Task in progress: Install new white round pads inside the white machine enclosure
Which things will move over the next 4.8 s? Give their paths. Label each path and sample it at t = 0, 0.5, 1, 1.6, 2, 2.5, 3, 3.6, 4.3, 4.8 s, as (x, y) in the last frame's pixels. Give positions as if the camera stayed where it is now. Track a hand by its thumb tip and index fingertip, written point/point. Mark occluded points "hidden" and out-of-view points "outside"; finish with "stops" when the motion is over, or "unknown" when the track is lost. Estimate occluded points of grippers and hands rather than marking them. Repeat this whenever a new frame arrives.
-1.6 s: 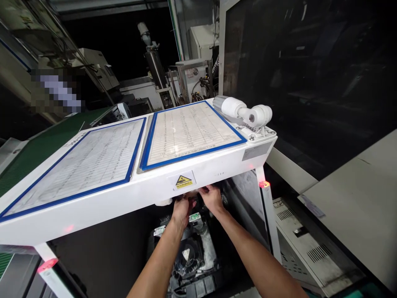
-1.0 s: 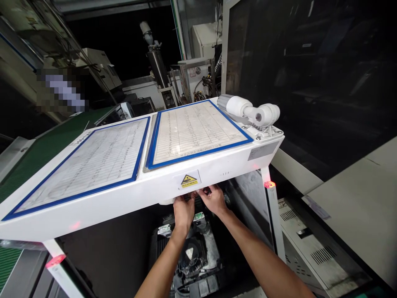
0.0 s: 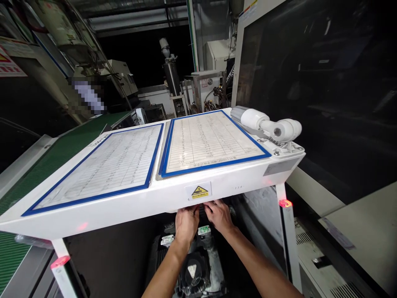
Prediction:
left hand: (196, 207)/(200, 201) (199, 212)/(206, 207) (200, 213)/(208, 209) (198, 206)/(198, 199) (196, 206)/(198, 202) (196, 209)/(199, 199) (196, 214)/(199, 204) (195, 213)/(200, 207) (194, 209)/(198, 207) (195, 208)/(197, 203)
right hand: (207, 205)/(202, 203) (209, 206)/(200, 201) (208, 206)/(204, 202) (206, 202)/(204, 199) (206, 206)/(201, 199) (204, 204)/(200, 201) (206, 212)/(203, 212) (207, 207)/(202, 207) (205, 205)/(202, 204) (207, 203)/(205, 200)

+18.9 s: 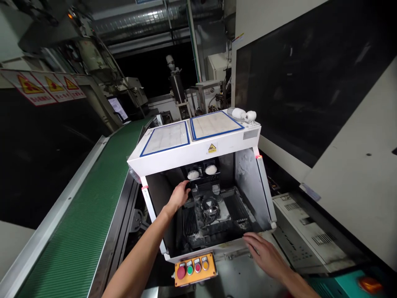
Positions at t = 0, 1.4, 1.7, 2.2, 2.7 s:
left hand: (189, 189)/(191, 182) (192, 188)/(193, 182) (196, 185)/(196, 179) (198, 184)/(198, 178) (195, 186)/(197, 181)
right hand: (248, 243)/(241, 240) (267, 295)/(260, 289) outside/(263, 296) outside outside

